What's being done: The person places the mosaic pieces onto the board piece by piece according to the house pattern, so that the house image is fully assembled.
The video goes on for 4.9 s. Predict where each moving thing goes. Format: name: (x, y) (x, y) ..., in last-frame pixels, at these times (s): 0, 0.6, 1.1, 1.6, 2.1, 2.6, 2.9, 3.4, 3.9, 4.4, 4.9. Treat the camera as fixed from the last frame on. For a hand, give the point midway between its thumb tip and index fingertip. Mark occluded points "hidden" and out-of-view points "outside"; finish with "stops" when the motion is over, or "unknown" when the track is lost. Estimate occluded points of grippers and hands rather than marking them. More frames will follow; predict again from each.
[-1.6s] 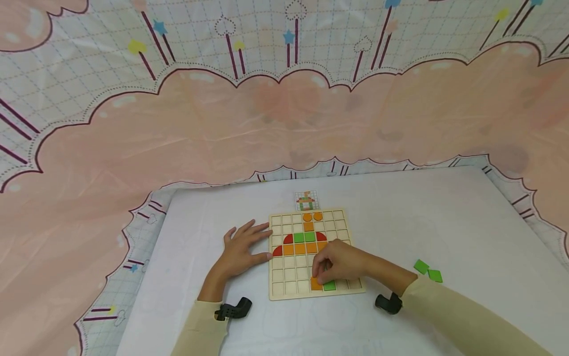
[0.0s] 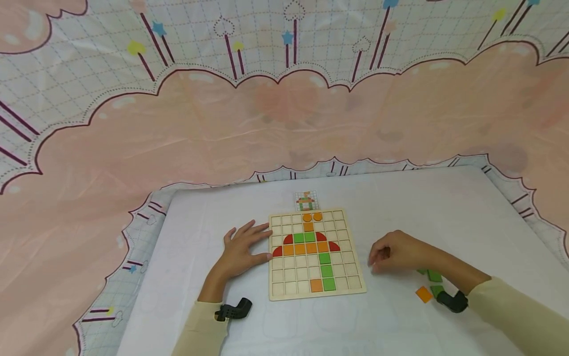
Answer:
orange square tile: (424, 295) (424, 295) (418, 285) (405, 264) (389, 253) (351, 251) (330, 257) (311, 269) (302, 283) (303, 287) (304, 287)
right hand: (365, 269) (404, 279) (409, 281) (398, 264) (382, 254) (344, 249) (323, 254) (302, 266) (294, 279) (296, 284) (297, 285)

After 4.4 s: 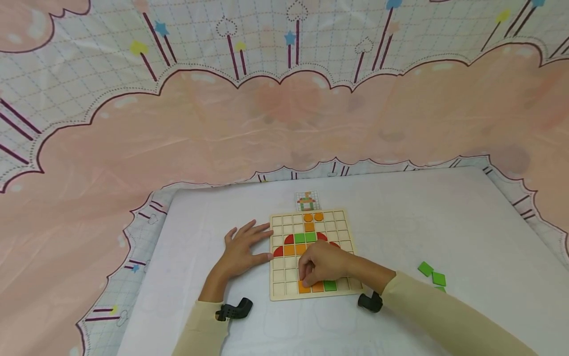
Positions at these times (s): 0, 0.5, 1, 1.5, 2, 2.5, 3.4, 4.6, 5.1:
green square tile: (426, 268) (426, 268) (426, 268) (426, 268) (426, 268) (424, 269) (390, 259) (311, 259) (292, 261)
right hand: (296, 284) (298, 286) (313, 280) (364, 266) (404, 269) (417, 271) (385, 257) (304, 254) (286, 258)

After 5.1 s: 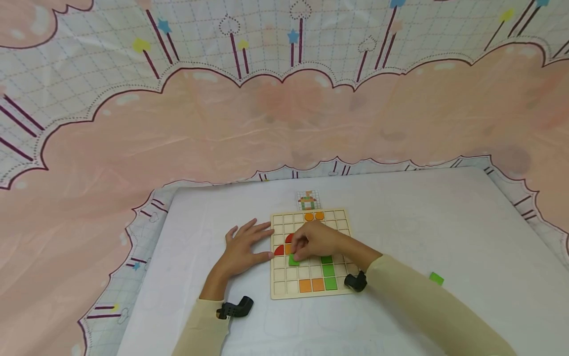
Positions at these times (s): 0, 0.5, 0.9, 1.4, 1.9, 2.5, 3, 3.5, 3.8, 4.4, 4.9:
green square tile: (437, 279) (437, 279) (437, 279) (437, 279) (437, 279) (437, 279) (437, 281) (427, 266) (423, 262) (366, 252) (318, 254)
right hand: (287, 257) (283, 258) (284, 258) (285, 259) (301, 258) (366, 255) (418, 274) (422, 266) (417, 261) (363, 250) (315, 251)

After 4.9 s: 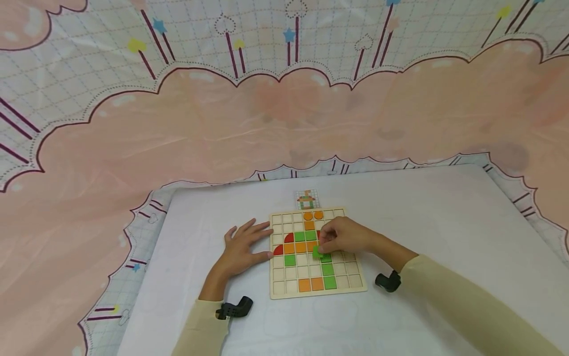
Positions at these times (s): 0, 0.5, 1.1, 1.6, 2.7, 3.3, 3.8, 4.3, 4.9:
green square tile: (317, 253) (293, 268) (290, 273) stops
green square tile: (440, 291) (440, 291) (440, 291) (440, 291) hidden (440, 292) (420, 271) (418, 264) (396, 255)
right hand: (314, 250) (290, 265) (287, 270) (287, 270) (359, 265) (417, 281) (410, 268) (409, 266) (390, 256)

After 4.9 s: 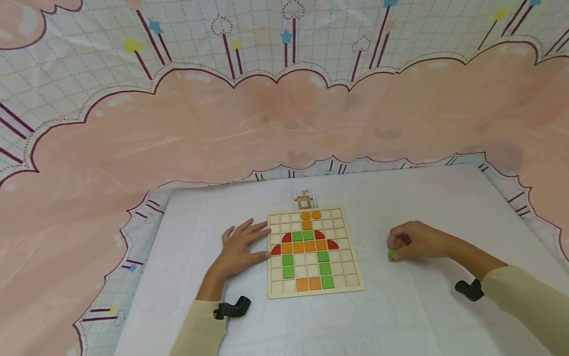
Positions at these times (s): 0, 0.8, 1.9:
green square tile: (392, 255) (333, 252) (285, 286)
right hand: (386, 255) (327, 250) (281, 282)

